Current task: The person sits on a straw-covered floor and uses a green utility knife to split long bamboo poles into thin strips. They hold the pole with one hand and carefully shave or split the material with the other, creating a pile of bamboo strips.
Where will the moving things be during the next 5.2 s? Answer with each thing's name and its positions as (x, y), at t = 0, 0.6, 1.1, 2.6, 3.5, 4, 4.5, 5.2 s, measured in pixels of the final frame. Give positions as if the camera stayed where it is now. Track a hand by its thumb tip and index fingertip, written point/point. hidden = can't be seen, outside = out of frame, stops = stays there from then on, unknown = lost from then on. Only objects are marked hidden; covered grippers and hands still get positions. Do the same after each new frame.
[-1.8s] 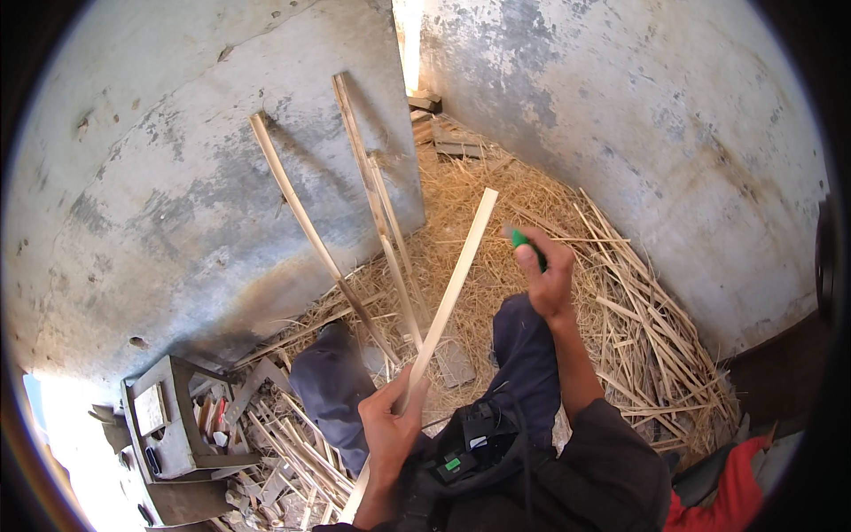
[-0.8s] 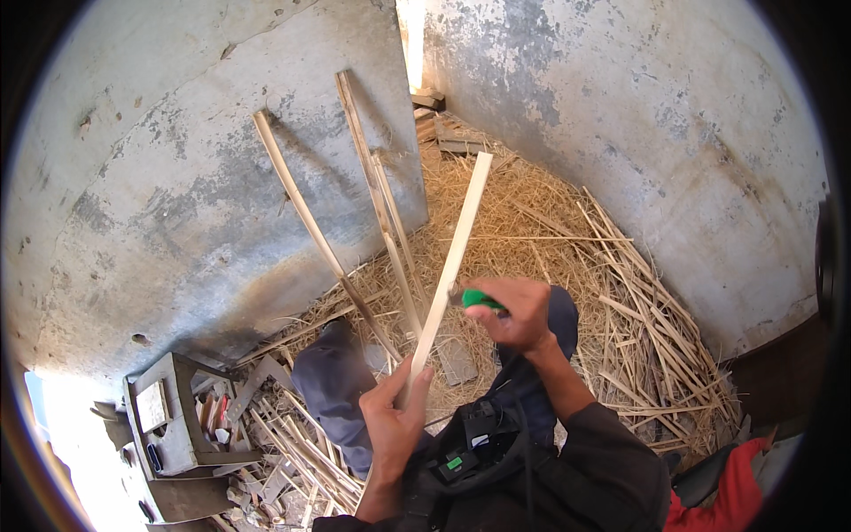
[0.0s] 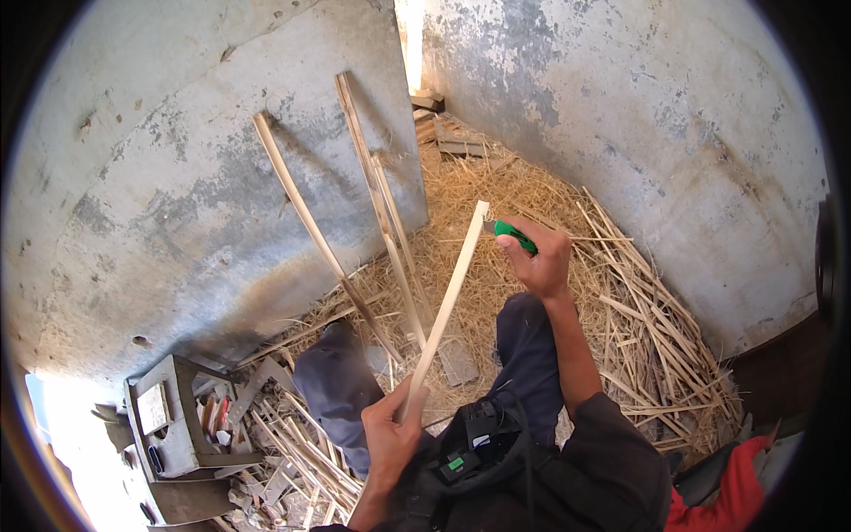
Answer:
long pale bamboo strip: (418, 379) (413, 361) (419, 335) (421, 347) (414, 355) (423, 382) (403, 390) (425, 375)
green utility knife: (512, 234) (497, 280) (456, 334) (459, 336) (460, 317) (506, 245) (554, 197) (547, 233)
left hand: (423, 391)/(414, 374) (418, 375)/(403, 357) (423, 359)/(410, 335) (424, 365)/(418, 347) (417, 372)/(409, 354) (428, 390)/(421, 375) (416, 394)/(402, 377) (404, 386)/(391, 357)
right hand: (498, 237)/(503, 221) (483, 285)/(487, 271) (439, 348)/(450, 325) (443, 350)/(453, 327) (441, 331)/(457, 308) (490, 245)/(500, 235) (546, 203)/(540, 200) (520, 226)/(505, 234)

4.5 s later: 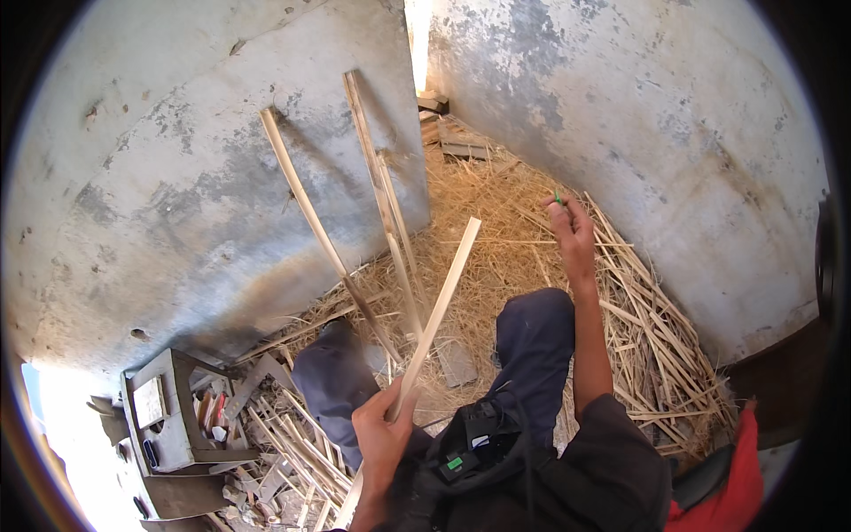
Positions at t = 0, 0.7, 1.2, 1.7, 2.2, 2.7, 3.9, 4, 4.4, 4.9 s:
long pale bamboo strip: (404, 388) (427, 373) (447, 328) (440, 302) (440, 296) (444, 301) (471, 361) (461, 352) (460, 334) (461, 324)
green utility knife: (558, 201) (551, 236) (578, 228) (469, 326) (459, 331) (464, 336) (576, 212) (561, 216) (517, 269) (519, 273)
left hand: (416, 393)/(404, 376) (405, 385)/(393, 355) (380, 392)/(387, 398) (407, 374)/(417, 386) (416, 374)/(428, 389) (418, 376)/(423, 407) (430, 418)/(427, 437) (429, 411)/(426, 432) (438, 381)/(427, 395) (427, 358)/(435, 376)
right hand: (551, 206)/(544, 203) (524, 228)/(509, 236) (580, 207)/(556, 199) (456, 339)/(462, 315) (443, 347)/(453, 324) (448, 350)/(461, 323) (569, 206)/(556, 207) (561, 217)/(546, 218) (484, 277)/(476, 270) (482, 283)/(473, 267)

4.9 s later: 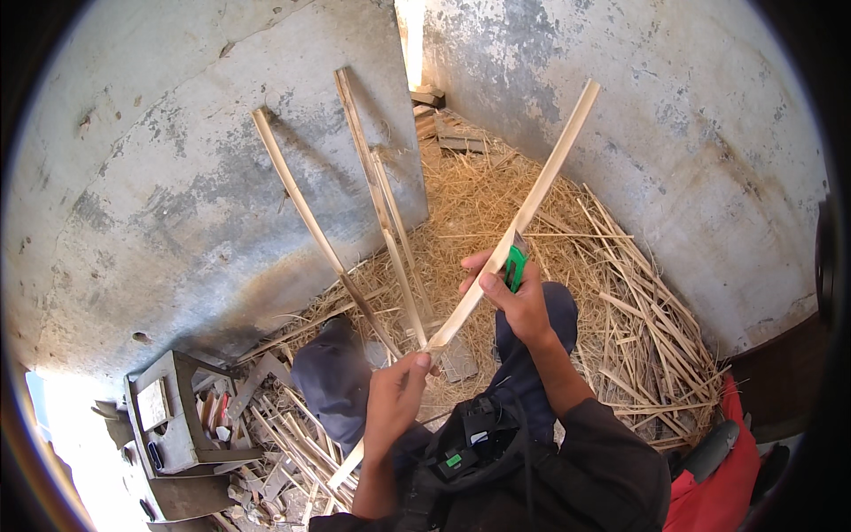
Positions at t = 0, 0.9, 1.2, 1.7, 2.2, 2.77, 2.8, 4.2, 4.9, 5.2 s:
long pale bamboo strip: (456, 321) (449, 317) (447, 300) (442, 296) (436, 304) (427, 323) (427, 324) (411, 337) (384, 317) (411, 306)
green utility knife: (513, 267) (506, 272) (469, 324) (461, 325) (467, 310) (482, 271) (481, 272) (536, 216) (534, 219) (479, 273)
left hand: (423, 355)/(432, 373) (422, 362)/(426, 352) (415, 361)/(426, 354) (409, 361)/(428, 361) (407, 364)/(427, 361) (401, 376)/(419, 374) (402, 378)/(419, 375) (387, 390)/(410, 395) (372, 368)/(369, 367) (394, 360)/(388, 356)
right hand: (476, 278)/(467, 263) (495, 284)/(474, 267) (453, 341)/(453, 311) (442, 342)/(446, 308) (451, 315)/(459, 281) (465, 278)/(470, 256) (465, 277)/(470, 256) (528, 223)/(531, 215) (529, 223)/(528, 217) (472, 281)/(473, 266)

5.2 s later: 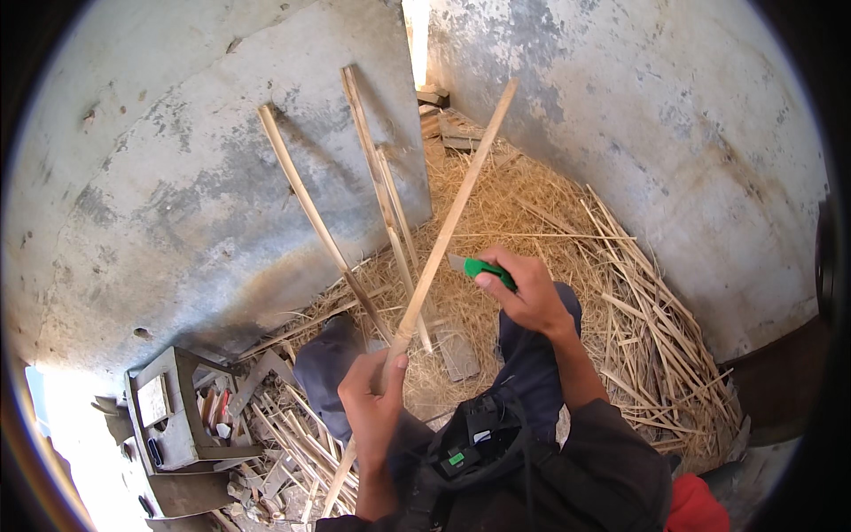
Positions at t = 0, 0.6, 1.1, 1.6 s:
long pale bamboo strip: (416, 303) (439, 292) stops
green utility knife: (485, 271) (460, 325) stops
left hand: (399, 357)/(392, 354) (415, 362)/(418, 349) (410, 362)/(432, 364) (411, 366)/(432, 364)
right hand: (478, 279)/(479, 264) (443, 346)/(448, 316) (440, 343)/(452, 315) (441, 341)/(456, 311)

